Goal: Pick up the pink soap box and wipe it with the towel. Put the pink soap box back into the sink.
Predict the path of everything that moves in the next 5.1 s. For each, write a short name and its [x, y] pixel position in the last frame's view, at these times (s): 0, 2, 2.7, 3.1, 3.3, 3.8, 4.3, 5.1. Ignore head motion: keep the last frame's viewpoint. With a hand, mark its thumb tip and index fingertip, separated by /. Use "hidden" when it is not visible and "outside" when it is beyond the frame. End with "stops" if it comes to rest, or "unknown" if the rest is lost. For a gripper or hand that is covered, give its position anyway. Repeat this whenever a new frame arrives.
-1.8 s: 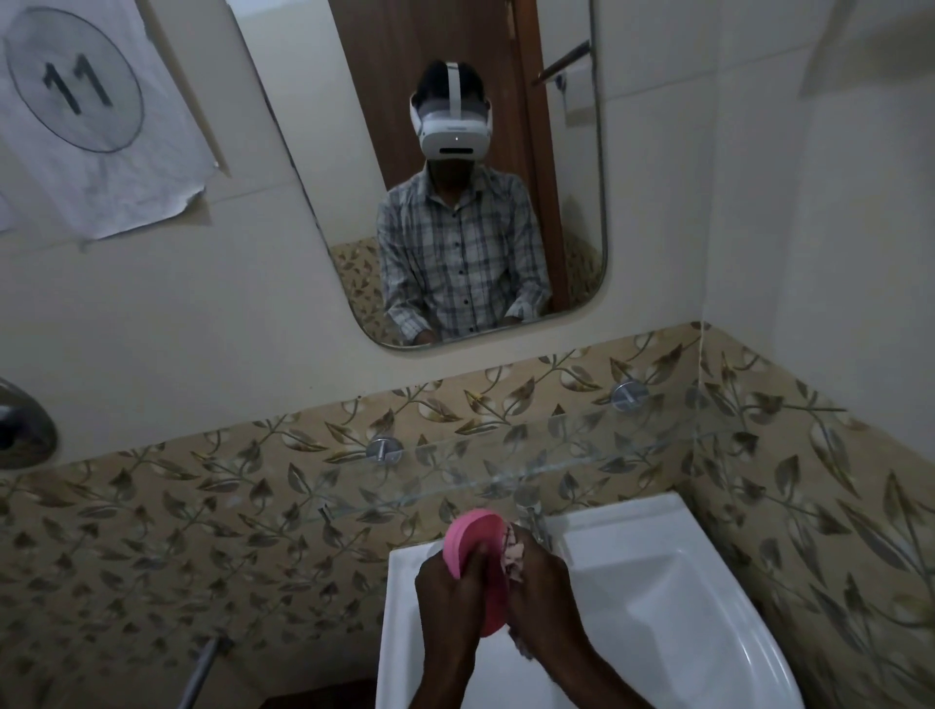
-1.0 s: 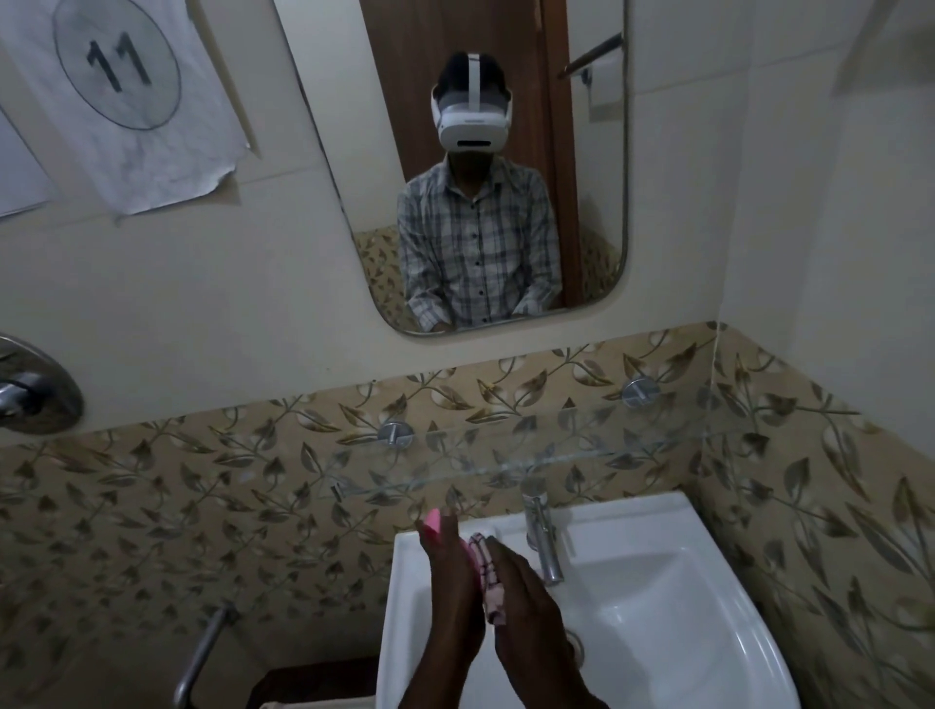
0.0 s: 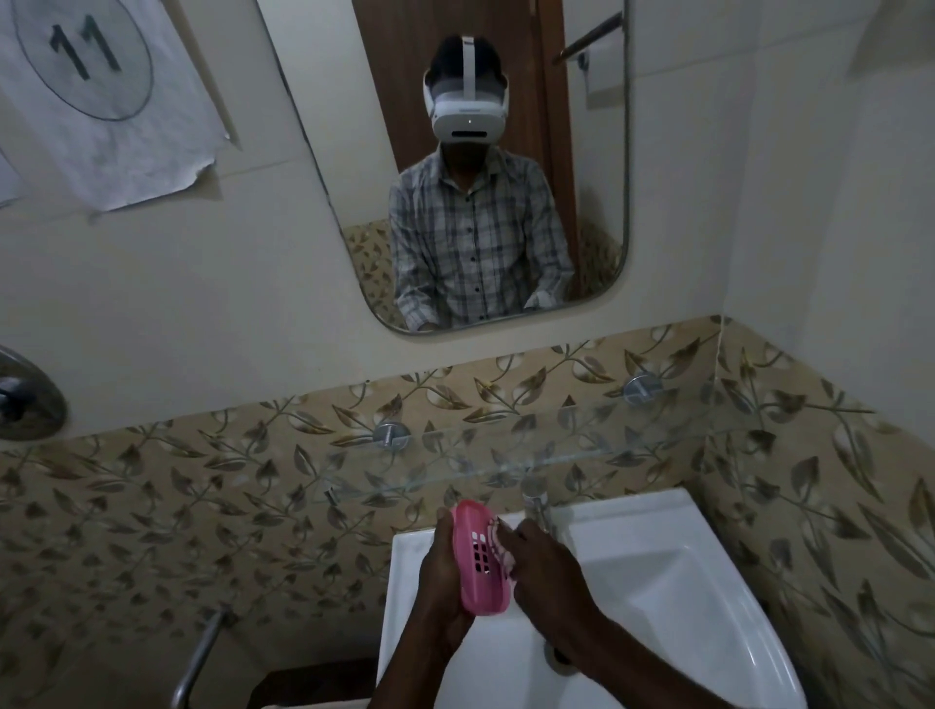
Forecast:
pink soap box half: [479, 557] [478, 568] [489, 565] [492, 562] [482, 554] [523, 540] [592, 500] [627, 512]
checked towel: [503, 547] [543, 596] [501, 538] [521, 506] [505, 594] [588, 590] [620, 579] [593, 590]
left hand: [448, 518]/[494, 531] [463, 537]/[497, 552] [473, 528]/[504, 539] [465, 521]/[496, 531] [457, 522]/[483, 530] [510, 509]/[525, 515] [582, 490]/[583, 484] [584, 592]/[599, 590]
right hand: [518, 553]/[497, 540] [568, 584]/[548, 536] [504, 553]/[497, 515] [535, 538]/[506, 513] [526, 612]/[502, 589] [585, 554]/[591, 541] [627, 510]/[623, 521] [664, 525]/[648, 525]

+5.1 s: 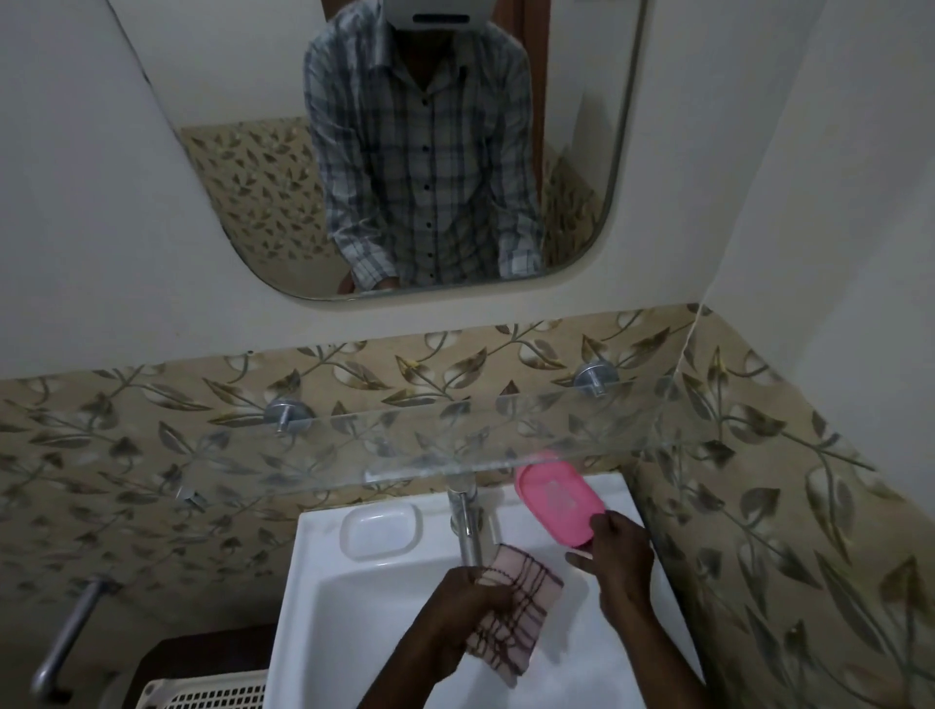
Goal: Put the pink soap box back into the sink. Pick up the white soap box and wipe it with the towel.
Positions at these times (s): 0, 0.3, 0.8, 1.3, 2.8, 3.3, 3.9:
pink soap box half: [560, 503] [545, 516] [543, 520] [541, 515] [550, 514] stops
white soap box half: [380, 531] [380, 531] [380, 531] [380, 531] [386, 550] [416, 594] [430, 597]
checked towel: [514, 610] [428, 615] [401, 637] [399, 609] [477, 575] [520, 575] [524, 582]
left hand: [504, 613]/[521, 608] [423, 616]/[445, 591] [393, 646]/[399, 621] [390, 612]/[409, 586] [380, 587]/[365, 523] [402, 637]/[428, 545] [403, 644]/[446, 558]
right hand: [596, 524]/[580, 524] [589, 496]/[577, 505] [537, 532]/[547, 487] [531, 531]/[537, 498] [468, 581]/[473, 549] [513, 589]/[509, 553] [515, 582]/[515, 555]

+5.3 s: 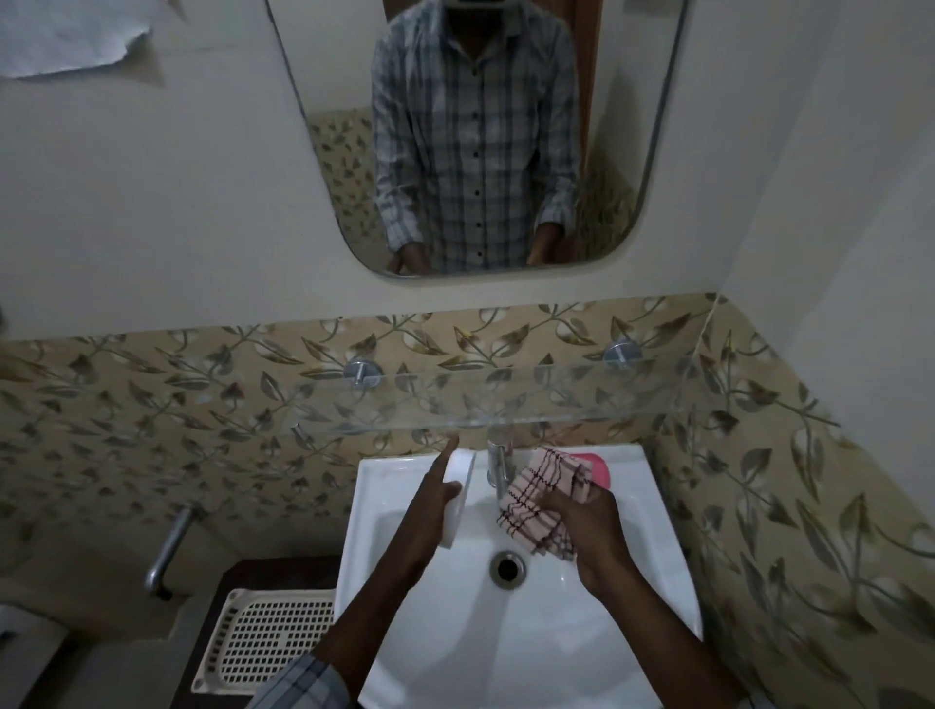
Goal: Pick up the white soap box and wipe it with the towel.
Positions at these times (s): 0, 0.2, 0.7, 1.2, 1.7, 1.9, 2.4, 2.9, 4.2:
white soap box half: [459, 496] [469, 498] [437, 494] [425, 500] [437, 505] [439, 499] [439, 470] [442, 495] [433, 512]
checked towel: [544, 501] [500, 492] [457, 522] [455, 500] [450, 530] [467, 526] [475, 503] [463, 530] [491, 490]
left hand: [461, 481]/[459, 440] [471, 469]/[472, 448] [412, 450]/[447, 477] [420, 454]/[457, 478] [424, 458]/[444, 485] [420, 458]/[455, 485] [428, 447]/[449, 435] [420, 449]/[477, 486] [415, 480]/[457, 491]
right hand: [536, 497]/[539, 472] [492, 489]/[488, 472] [473, 525]/[458, 534] [471, 513]/[450, 500] [464, 538]/[447, 540] [455, 525]/[444, 526] [469, 491]/[448, 478] [474, 533]/[441, 495] [492, 467]/[492, 449]

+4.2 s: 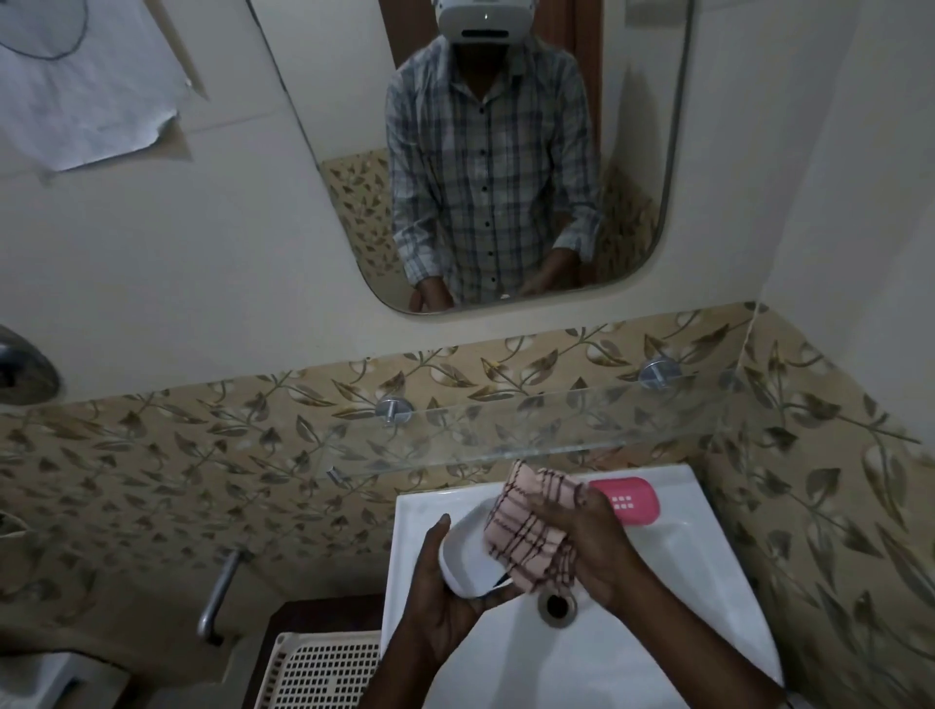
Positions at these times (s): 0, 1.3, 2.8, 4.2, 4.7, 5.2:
white soap box half: [473, 553] [490, 546] [475, 533] [484, 539] [480, 527] [459, 536]
checked towel: [532, 528] [525, 508] [486, 513] [478, 478] [526, 526] [536, 499]
left hand: [452, 519]/[497, 528] [475, 561]/[498, 531] [463, 545]/[477, 542] [452, 508]/[493, 505] [452, 510]/[459, 499] [441, 507]/[477, 516]
right hand: [531, 503]/[529, 483] [533, 526]/[518, 506] [501, 527]/[480, 497] [472, 496]/[474, 477] [486, 534]/[495, 517] [533, 499]/[528, 467]

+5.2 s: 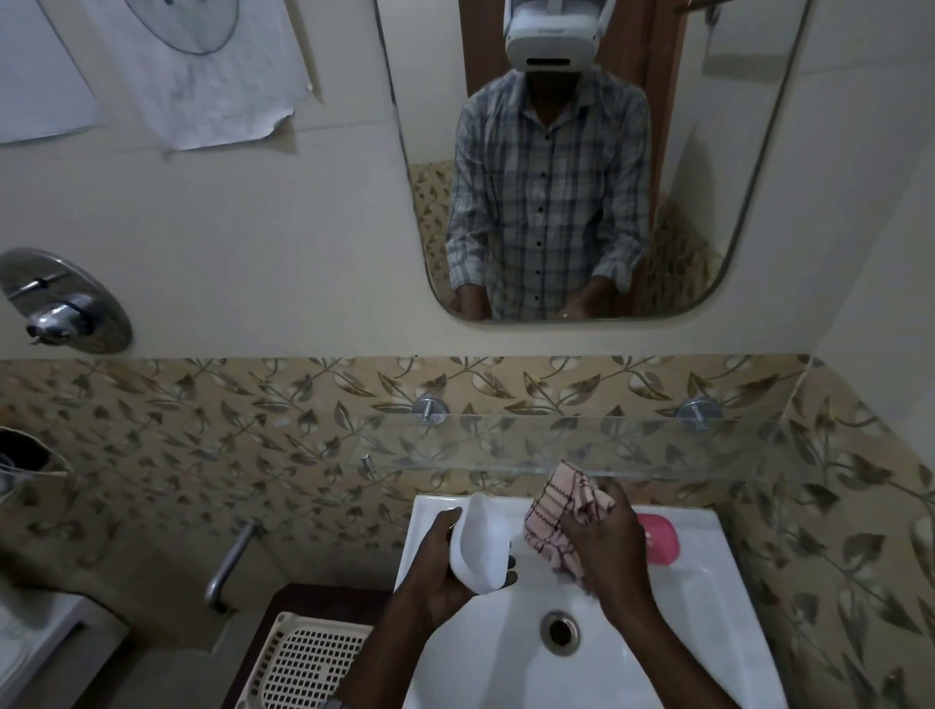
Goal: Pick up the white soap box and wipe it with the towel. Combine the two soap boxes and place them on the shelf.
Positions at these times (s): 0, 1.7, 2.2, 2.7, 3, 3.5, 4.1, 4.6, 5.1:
pink soap box half: [656, 538] [656, 538] [656, 538] [656, 538] [635, 538] [634, 552] [554, 528] [555, 545] [556, 561]
white soap box half: [481, 544] hidden [440, 553] [482, 508] [491, 510] [496, 519] [523, 545] [526, 537] [537, 554]
checked towel: [565, 519] hidden [496, 516] [502, 525] stops

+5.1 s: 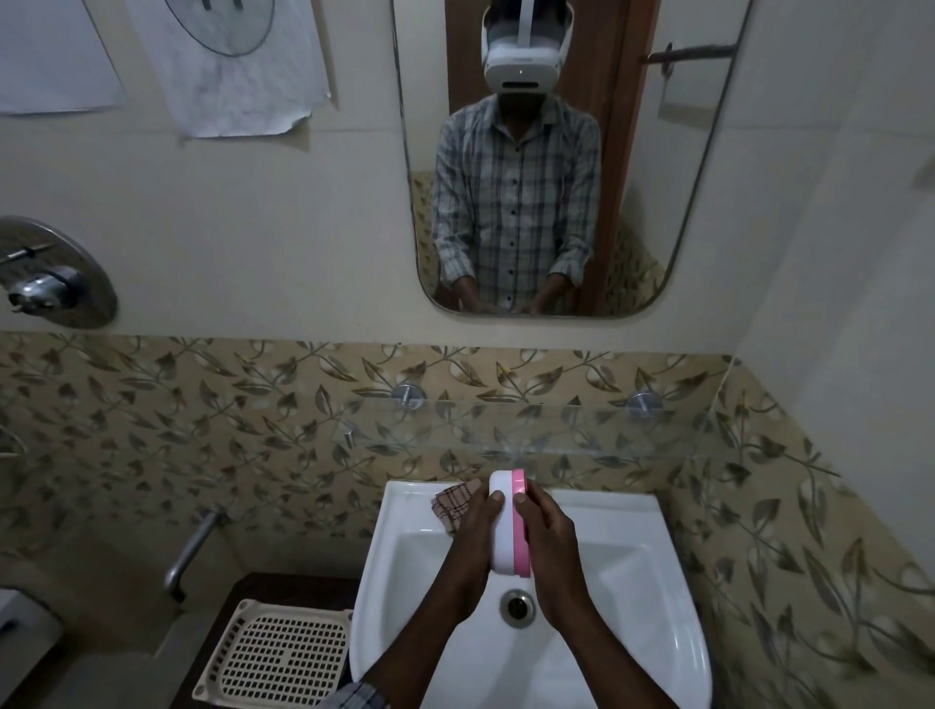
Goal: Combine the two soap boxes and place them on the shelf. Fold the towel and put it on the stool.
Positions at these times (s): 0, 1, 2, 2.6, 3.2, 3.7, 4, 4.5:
pink soap box half: [520, 523] [518, 557] [528, 422] [531, 432] stops
white soap box half: [503, 522] [491, 529] [529, 399] [532, 410] stops
left hand: [501, 496]/[511, 486] [501, 526]/[499, 531] [506, 393]/[494, 398] [516, 402]/[499, 411] [507, 387]/[493, 417] [412, 526]/[434, 543] [436, 582]/[438, 595] [466, 516]/[456, 491]
right hand: [516, 496]/[516, 480] [527, 512]/[522, 527] [558, 400]/[563, 403] [558, 406]/[570, 403] [570, 398]/[579, 406] [478, 546]/[480, 515] [476, 544]/[467, 518] [463, 490]/[448, 507]

